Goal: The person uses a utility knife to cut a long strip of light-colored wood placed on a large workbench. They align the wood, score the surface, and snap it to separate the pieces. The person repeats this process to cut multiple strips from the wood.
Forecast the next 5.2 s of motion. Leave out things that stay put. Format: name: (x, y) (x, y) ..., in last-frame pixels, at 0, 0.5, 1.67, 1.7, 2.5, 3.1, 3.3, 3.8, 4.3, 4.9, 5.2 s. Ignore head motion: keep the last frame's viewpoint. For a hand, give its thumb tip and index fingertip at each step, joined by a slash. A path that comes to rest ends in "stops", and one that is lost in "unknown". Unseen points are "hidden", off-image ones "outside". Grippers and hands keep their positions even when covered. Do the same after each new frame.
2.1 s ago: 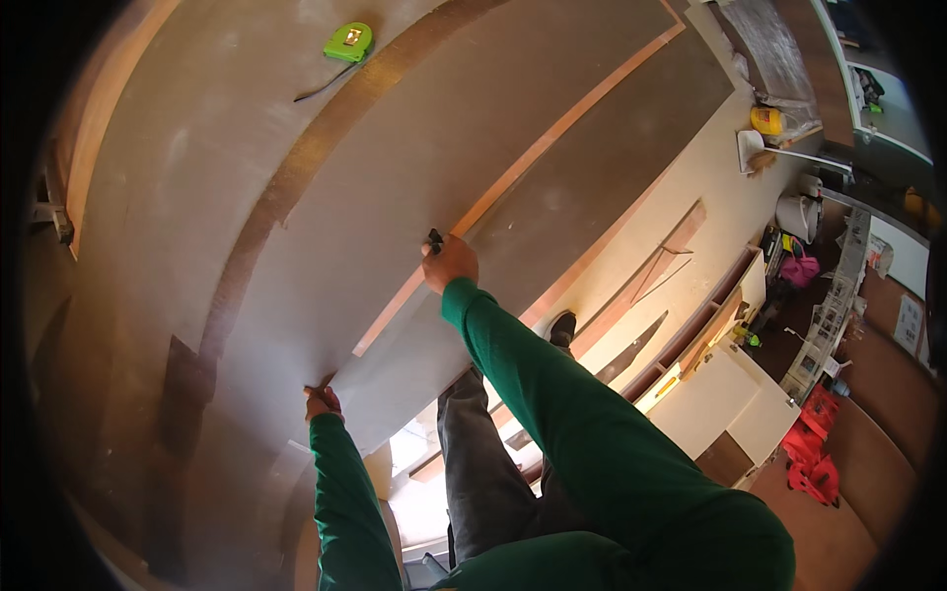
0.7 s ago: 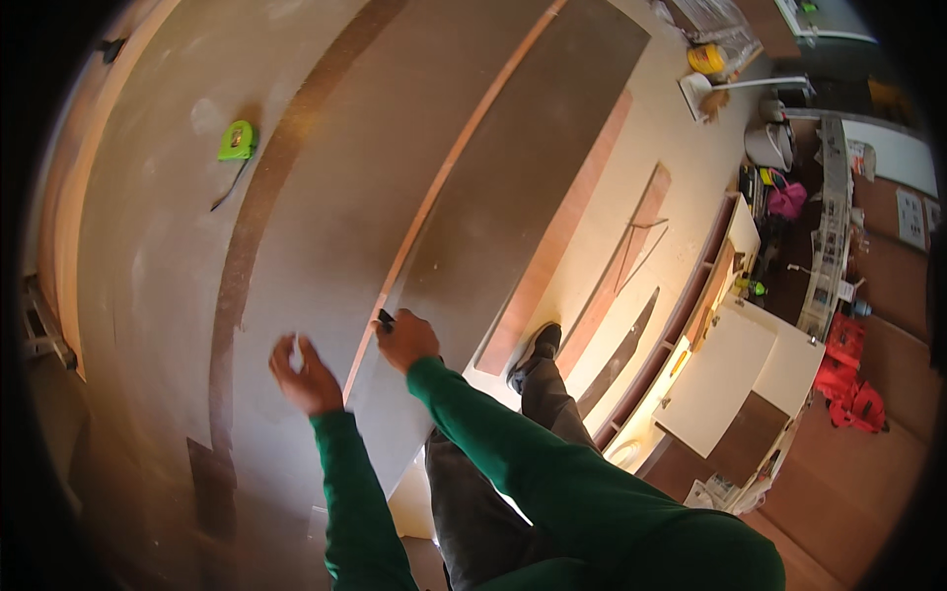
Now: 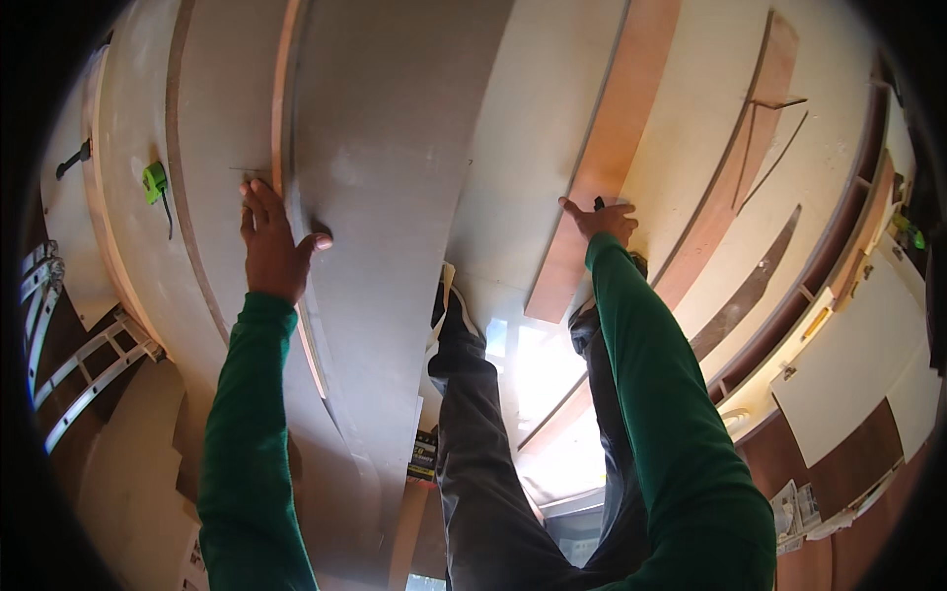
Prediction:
long light plywood strip: (620, 126) (652, 92) hidden hidden (174, 81) (269, 50) (280, 58) (251, 101) (220, 223) (233, 226) (229, 227)
black utility knife: (599, 205) (596, 212) (872, 504) (871, 518) (536, 159) (520, 113) (516, 121) (473, 173) (467, 205) (464, 221) (464, 223)
green tape measure: (154, 182) (154, 182) (154, 182) (154, 182) (154, 182) (147, 192) (142, 216) (131, 263) stops
right hand: (564, 209)/(637, 214) (568, 228)/(610, 217) (865, 529)/(885, 451) unknown

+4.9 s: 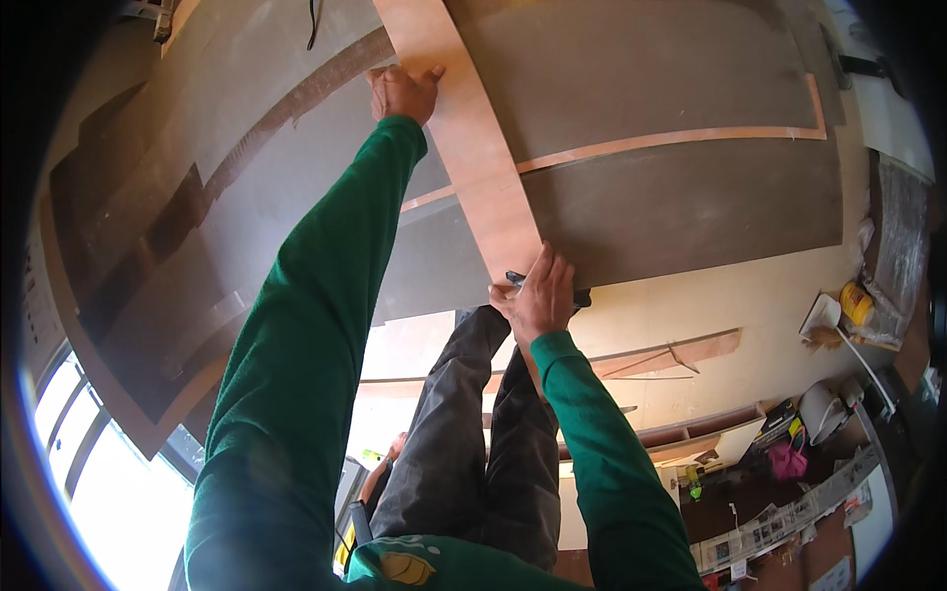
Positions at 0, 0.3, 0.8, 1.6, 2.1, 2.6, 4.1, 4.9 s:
left hand: (437, 70)/(405, 81) (442, 74)/(411, 69) (436, 73)/(417, 67) (429, 72)/(421, 67) (432, 75)/(429, 75) (436, 76)/(430, 77) (434, 75)/(423, 73) (450, 69)/(417, 64)

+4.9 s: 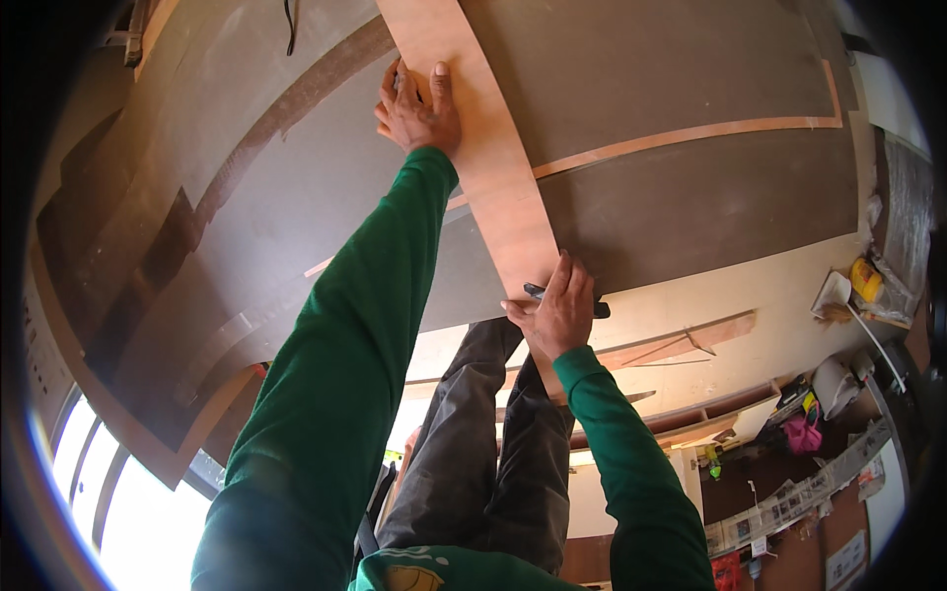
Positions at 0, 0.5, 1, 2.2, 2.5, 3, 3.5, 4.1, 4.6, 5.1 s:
long light plywood strip: (490, 160) (488, 158) (490, 160) (489, 149) (458, 98) (454, 74) (466, 67) (486, 143) (487, 140) (478, 117)
black utility knife: (556, 298) (555, 298) (556, 299) (584, 309) (550, 301) (588, 323) (625, 305) (608, 342) (628, 355) (565, 343)
left hand: (448, 65)/(409, 61) (446, 64)/(414, 62) (447, 65)/(412, 61) (446, 65)/(401, 60) (444, 73)/(400, 65) (455, 82)/(403, 67) (489, 138)/(473, 81) (494, 202)/(467, 93) (495, 200)/(470, 92) (489, 197)/(463, 86)
right hand: (511, 302)/(567, 253) (510, 302)/(566, 253) (514, 302)/(567, 251) (581, 319)/(573, 293) (565, 333)/(549, 291) (601, 348)/(586, 316) (623, 341)/(610, 313) (602, 361)/(604, 343) (598, 362)/(612, 362) (543, 357)/(581, 321)

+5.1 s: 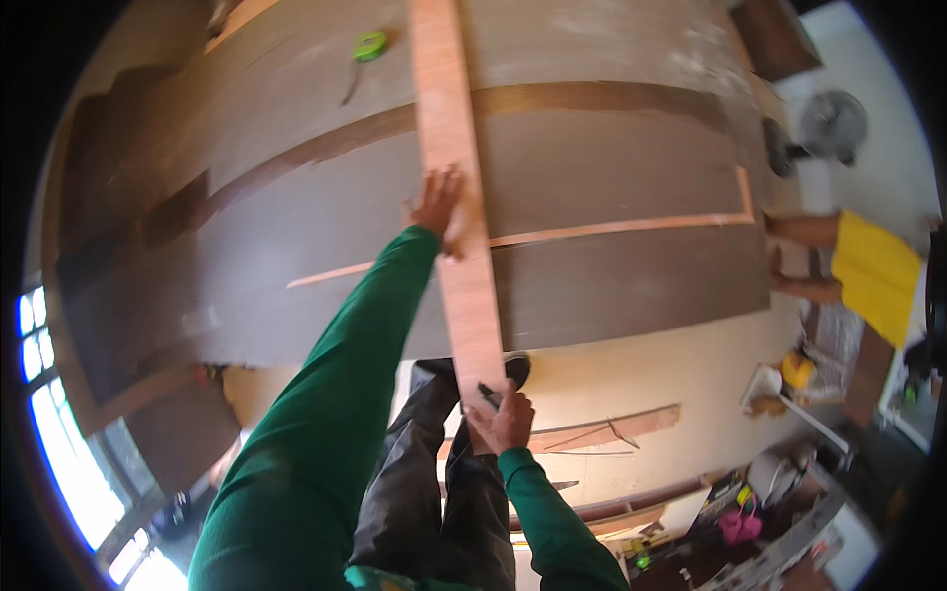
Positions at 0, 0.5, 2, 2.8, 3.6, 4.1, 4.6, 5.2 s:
long light plywood strip: (457, 199) (451, 203) (462, 234) (460, 239) (443, 199) (440, 188) (440, 195) (443, 205)
black utility knife: (493, 397) (503, 422) (498, 424) stops
right hand: (472, 408)/(509, 381) (477, 421)/(519, 396) (473, 433)/(520, 397) (475, 435)/(519, 400) (477, 431)/(515, 398) (468, 432)/(511, 400) stops

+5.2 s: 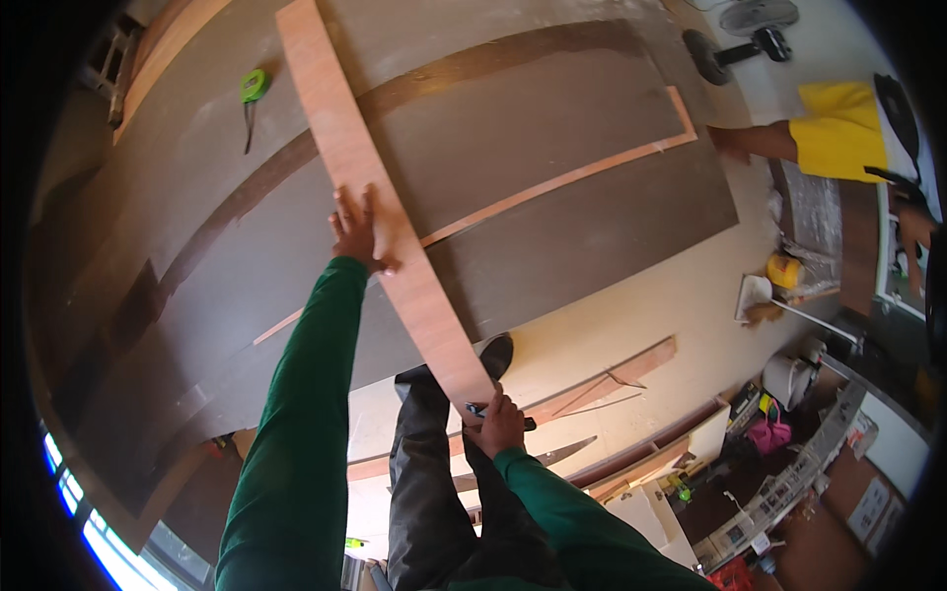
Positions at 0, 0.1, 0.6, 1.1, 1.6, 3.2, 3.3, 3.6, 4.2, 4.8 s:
long light plywood strip: (377, 216) (384, 216) (388, 219) (374, 223) (372, 235) (393, 233) (395, 228) (394, 232) (398, 228) (402, 219)
black utility knife: (490, 414) (492, 414) (508, 413) (681, 209) (684, 128) (680, 211) (679, 225) (591, 387) (493, 410) (497, 408)
left hand: (391, 267)/(366, 187) (395, 275)/(368, 190) (402, 278)/(371, 192) (398, 276)/(369, 190) (374, 282)/(354, 191) (388, 277)/(369, 188) (393, 274)/(373, 185) (399, 270)/(374, 187) (404, 271)/(378, 186) (409, 273)/(383, 187)
right hand: (470, 427)/(502, 383) (472, 428)/(504, 384) (493, 411)/(525, 381) (680, 202)/(680, 201) (672, 120)/(691, 127) (672, 199)/(675, 198) (671, 214)/(672, 211) (589, 352)/(581, 361) (468, 433)/(515, 382) (479, 430)/(515, 387)

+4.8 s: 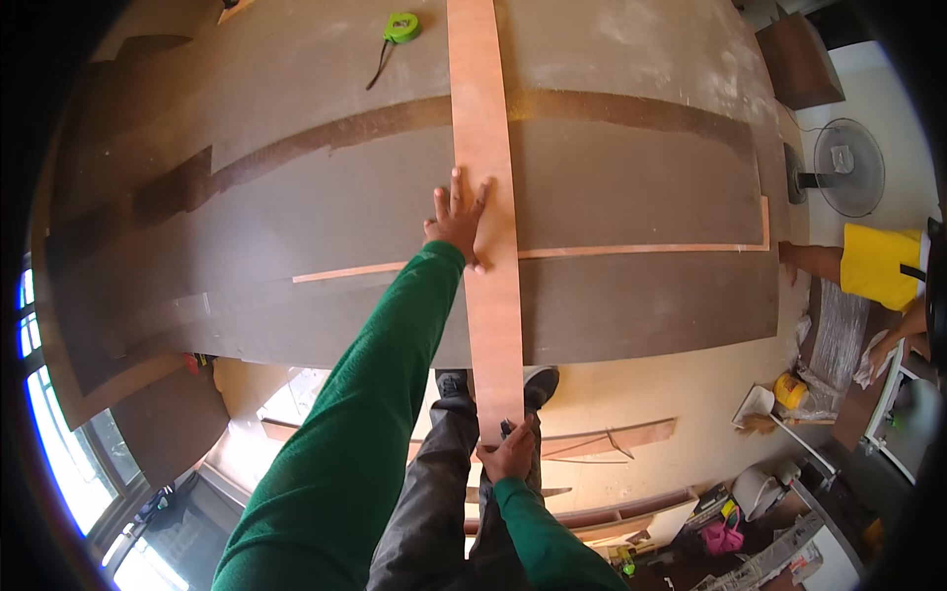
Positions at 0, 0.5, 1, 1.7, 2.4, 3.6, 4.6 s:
black utility knife: (507, 430) (512, 429) (509, 429) (510, 431) (512, 435) (562, 333) (571, 425)
right hand: (482, 445)/(533, 415) (489, 443)/(533, 413) (484, 446)/(532, 415) (486, 446)/(533, 415) (493, 443)/(544, 413) (563, 338)/(551, 335) (556, 426)/(562, 429)

